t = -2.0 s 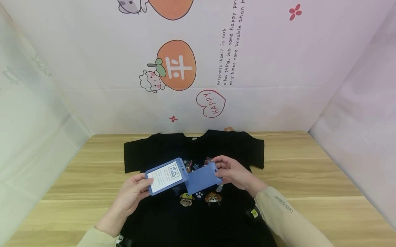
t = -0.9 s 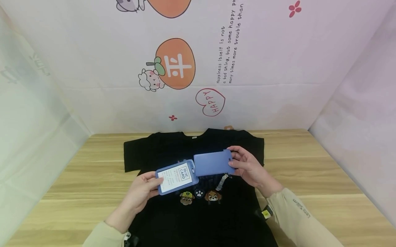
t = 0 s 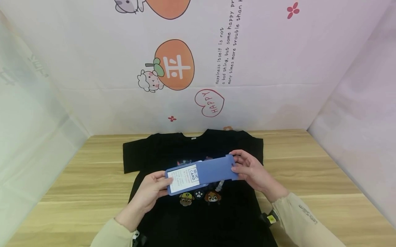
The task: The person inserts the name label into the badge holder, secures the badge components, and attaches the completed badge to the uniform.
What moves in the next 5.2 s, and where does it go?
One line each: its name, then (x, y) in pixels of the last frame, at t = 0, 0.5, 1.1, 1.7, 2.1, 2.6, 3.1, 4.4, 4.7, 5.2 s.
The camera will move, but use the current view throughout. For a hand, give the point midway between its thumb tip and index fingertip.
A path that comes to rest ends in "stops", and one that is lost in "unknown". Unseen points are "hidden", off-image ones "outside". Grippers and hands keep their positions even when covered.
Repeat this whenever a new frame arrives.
blue badge holder frame with white ID card: (186, 178) (189, 178) (190, 179) (191, 180) (192, 180) (193, 181) (193, 183) stops
blue badge holder back cover: (217, 169) (220, 171) (221, 173) (219, 174) (218, 175) (216, 177) (214, 180) (210, 182) stops
left hand: (178, 178) (181, 177) (182, 177) (183, 177) (184, 178) (185, 179) stops
right hand: (234, 161) (237, 163) (237, 165) (235, 166) (235, 168) (233, 170) (230, 172) (227, 174) stops

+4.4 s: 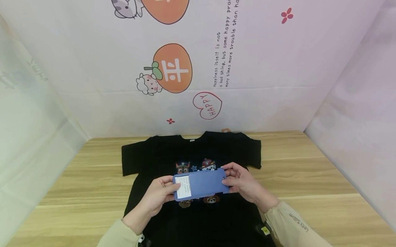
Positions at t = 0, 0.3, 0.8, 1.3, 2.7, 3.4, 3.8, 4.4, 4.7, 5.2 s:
blue badge holder back cover: (209, 183) (207, 183) (206, 184) (204, 184) (202, 185) (201, 185) (200, 185) stops
right hand: (225, 175) (224, 175) (223, 175) (220, 176) (218, 177) (217, 177) (216, 177) stops

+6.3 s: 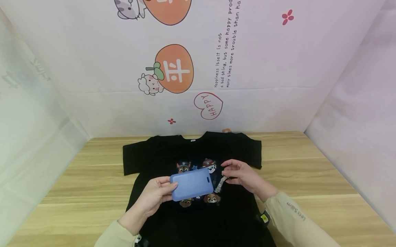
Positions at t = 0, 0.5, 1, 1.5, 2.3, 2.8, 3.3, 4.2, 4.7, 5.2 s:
metal badge clip with clear strap: (222, 183) (222, 183) (222, 183) (221, 181) (220, 184) (220, 184) (220, 182) (224, 175) (224, 173) (221, 172)
right hand: (226, 169) (229, 168) (227, 172) (226, 175) (224, 178) (223, 180) (222, 177) (227, 167) stops

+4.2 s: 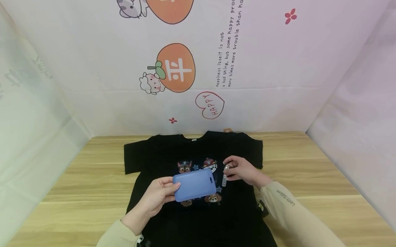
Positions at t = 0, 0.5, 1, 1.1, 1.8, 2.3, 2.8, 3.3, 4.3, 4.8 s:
blue badge holder frame with white ID card: (194, 185) (195, 183) (196, 182) (197, 182) (196, 181) (196, 181) (196, 180) (194, 180) (209, 186) (206, 190)
blue badge holder back cover: (195, 185) (196, 183) (197, 182) (197, 182) (197, 181) (197, 181) (196, 180) (195, 180) (209, 186) (206, 190)
metal badge clip with clear strap: (225, 175) (225, 173) (222, 171) (222, 171) (217, 170) (217, 170) (215, 171) (214, 171) (210, 172) (208, 176)
left hand: (185, 182) (186, 181) (187, 181) (187, 181) (187, 180) (187, 180) (186, 180) (186, 180) (188, 180) (195, 180)
right hand: (228, 167) (229, 165) (228, 165) (227, 164) (223, 165) (224, 165) (222, 165) (222, 164) (216, 164) (213, 166)

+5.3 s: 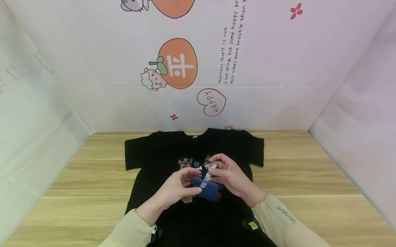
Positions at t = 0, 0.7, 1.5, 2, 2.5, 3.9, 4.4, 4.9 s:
blue badge holder frame with white ID card: (205, 189) (204, 191) (198, 205) (198, 208) (198, 208) (197, 214) (204, 202) (206, 202)
blue badge holder back cover: (206, 189) (204, 191) (198, 205) (198, 208) (198, 208) (197, 214) (204, 202) (206, 202)
left hand: (205, 180) (207, 182) (209, 183) (210, 185) (210, 188) (211, 188) (213, 183) (217, 181)

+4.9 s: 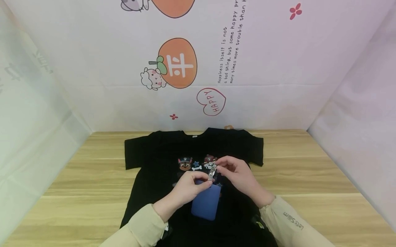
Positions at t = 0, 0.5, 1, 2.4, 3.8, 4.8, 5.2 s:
blue badge holder frame with white ID card: (206, 201) (207, 199) (218, 202) (218, 205) (225, 197) (212, 197) (217, 199)
blue badge holder back cover: (206, 201) (207, 199) (218, 202) (218, 205) (225, 197) (213, 197) hidden
metal badge clip with clear strap: (213, 172) (214, 171) (218, 171) (218, 177) (221, 170) (224, 171) (221, 173)
left hand: (217, 180) (214, 168) (219, 167) (219, 170) (220, 168) (229, 178) (226, 182)
right hand: (220, 166) (221, 166) (224, 166) (223, 170) (225, 162) (228, 162) (223, 163)

